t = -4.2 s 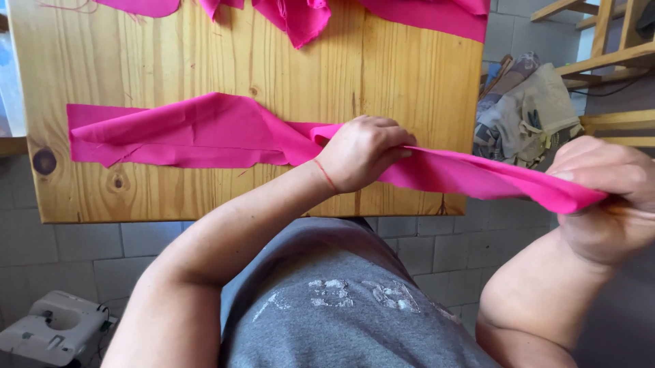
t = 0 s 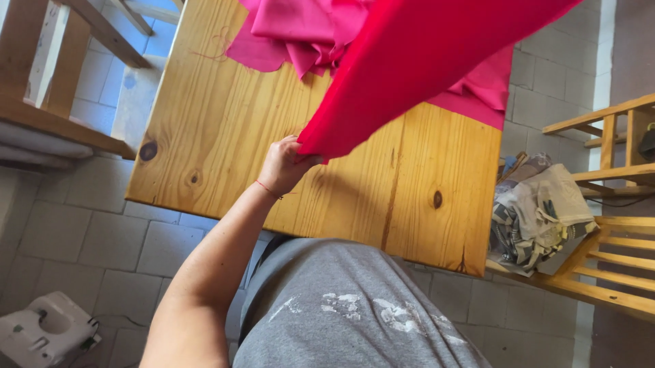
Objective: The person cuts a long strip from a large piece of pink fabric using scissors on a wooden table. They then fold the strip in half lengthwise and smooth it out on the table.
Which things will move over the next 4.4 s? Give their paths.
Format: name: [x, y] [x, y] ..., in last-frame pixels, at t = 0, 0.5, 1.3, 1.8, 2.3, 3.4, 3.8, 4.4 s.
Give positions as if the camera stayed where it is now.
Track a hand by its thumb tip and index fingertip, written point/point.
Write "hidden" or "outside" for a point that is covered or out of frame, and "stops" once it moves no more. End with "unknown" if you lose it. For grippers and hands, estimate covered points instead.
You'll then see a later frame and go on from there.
long pink fabric strip: [420, 61] [389, 120] [346, 169] [343, 168] [334, 172] [327, 179] stops
left hand: [327, 160]/[305, 164] [220, 150]/[216, 142] [160, 114]/[157, 103] [174, 122]/[165, 124] [153, 128]/[150, 127] [159, 133]/[150, 129] [156, 129]/[145, 132] [162, 115]/[161, 123]

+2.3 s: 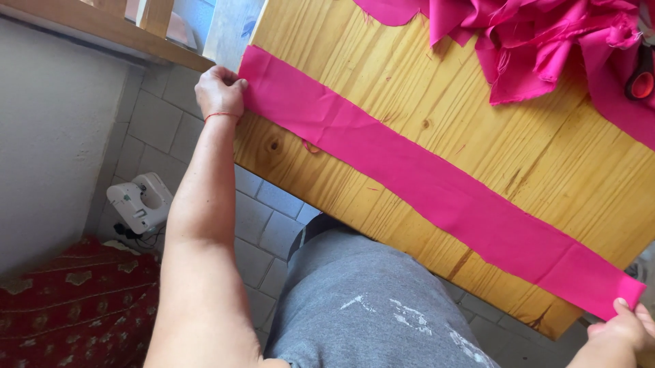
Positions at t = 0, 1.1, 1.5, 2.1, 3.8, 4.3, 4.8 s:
long pink fabric strip: [430, 184] [415, 184] [417, 184] [412, 181] [388, 172] [410, 177] [415, 175]
left hand: [243, 83]/[240, 81] [248, 84]/[240, 77] [245, 77]/[234, 79] [254, 65]/[251, 70] unknown
right hand: [616, 293]/[632, 289] [622, 298]/[628, 300] [642, 311]/[638, 308] [627, 298]/[624, 301] [624, 287]/[620, 291] [631, 291]/[620, 295] [641, 289]/[640, 296]

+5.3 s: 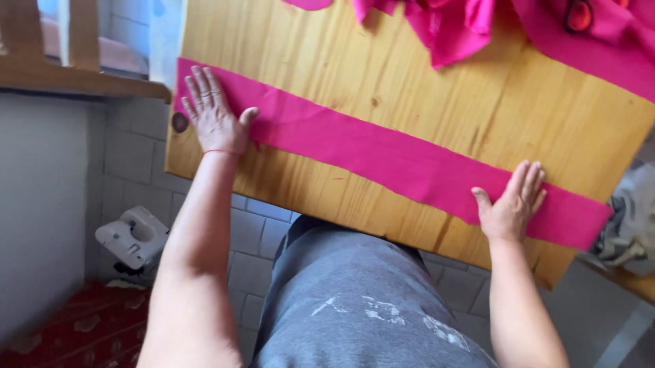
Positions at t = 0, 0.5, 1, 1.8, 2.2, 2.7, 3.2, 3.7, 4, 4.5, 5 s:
long pink fabric strip: [377, 153] [384, 156] [384, 156] [370, 149] [374, 151] [371, 150] [368, 150] [369, 155] [366, 158] stops
left hand: [262, 105]/[204, 70] [260, 105]/[201, 71] [254, 105]/[205, 68] [249, 118]/[200, 67] [266, 103]/[270, 86] [319, 121]/[328, 104] [314, 107]/[319, 117] [313, 117]/[320, 118] [300, 122]/[306, 121] [253, 109]/[254, 110] [217, 97]/[221, 96]
right hand: [472, 187]/[528, 163] [472, 188]/[526, 163] [475, 189]/[528, 163] [455, 190]/[510, 159] [458, 174]/[475, 156] [420, 155]/[426, 139] [427, 151]/[424, 154] [431, 154]/[424, 160] [432, 157]/[420, 169] [426, 161]/[416, 170] [424, 161]/[415, 170]

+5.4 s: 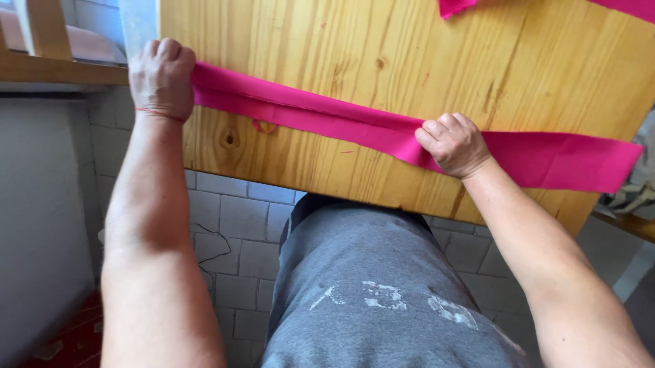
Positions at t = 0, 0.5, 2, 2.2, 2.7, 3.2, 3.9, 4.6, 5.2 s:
long pink fabric strip: [374, 129] [380, 131] [378, 132] [379, 132] [379, 132] [380, 132] [381, 128] [380, 115] [364, 114]
left hand: [182, 62]/[181, 65] [172, 60]/[178, 66] [160, 97]/[177, 61] [162, 96]/[177, 62] [164, 87]/[176, 70] [167, 76]/[175, 70] [172, 71]/[179, 74] [177, 43]/[172, 33] [148, 54]/[145, 52]
right hand: [429, 125]/[426, 134] [432, 124]/[424, 136] [431, 127]/[423, 137] [433, 127]/[423, 138] [433, 127]/[424, 139] [437, 126]/[427, 138] [442, 121]/[430, 133] [443, 116]/[451, 102] [466, 133]/[477, 112]

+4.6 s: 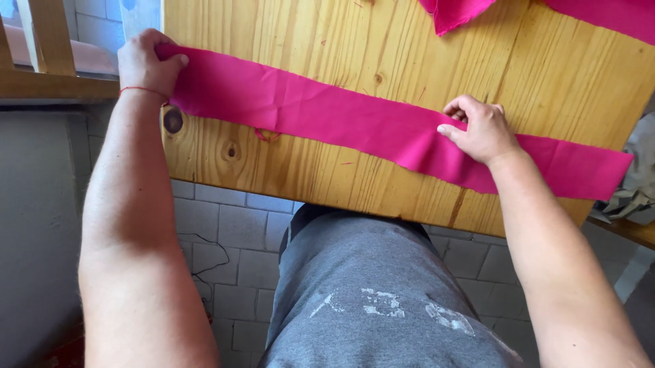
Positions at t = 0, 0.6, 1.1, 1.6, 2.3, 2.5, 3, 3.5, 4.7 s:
long pink fabric strip: [379, 127] [363, 126] [326, 122] [328, 131] [399, 145] [395, 149] [407, 158] [421, 162] [414, 153]
left hand: [179, 59]/[175, 49] [150, 69]/[147, 68] unknown
right hand: [439, 128]/[447, 114] [463, 144]/[472, 124] [515, 151]/[524, 130] [509, 148]/[520, 135] [402, 173]/[408, 165] [414, 176]/[422, 166] [438, 193]/[444, 181] [453, 200]/[456, 191] [518, 163]/[538, 151]

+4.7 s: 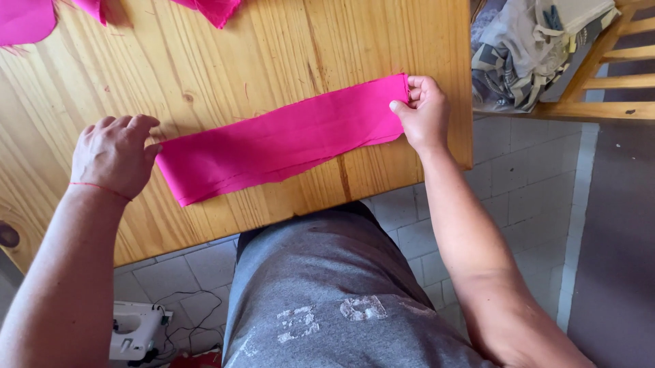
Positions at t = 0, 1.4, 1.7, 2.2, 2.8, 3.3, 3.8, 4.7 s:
long pink fabric strip: [287, 140] [296, 140] [297, 141] [298, 139] [293, 140] [287, 135] [281, 137] [265, 128]
left hand: [156, 145]/[155, 126] [239, 197]/[193, 151] [174, 170]/[152, 163] [171, 168]/[159, 169] [166, 171]/[163, 168] [148, 182]/[143, 177] [114, 189]/[110, 188] [141, 185]/[150, 179]
right hand: [393, 103]/[405, 83] [398, 101]/[413, 77] [404, 95]/[417, 76] [404, 97]/[422, 79] [404, 95]/[410, 90] [412, 99]/[420, 89] [422, 90]/[428, 85] [403, 115]/[387, 121]

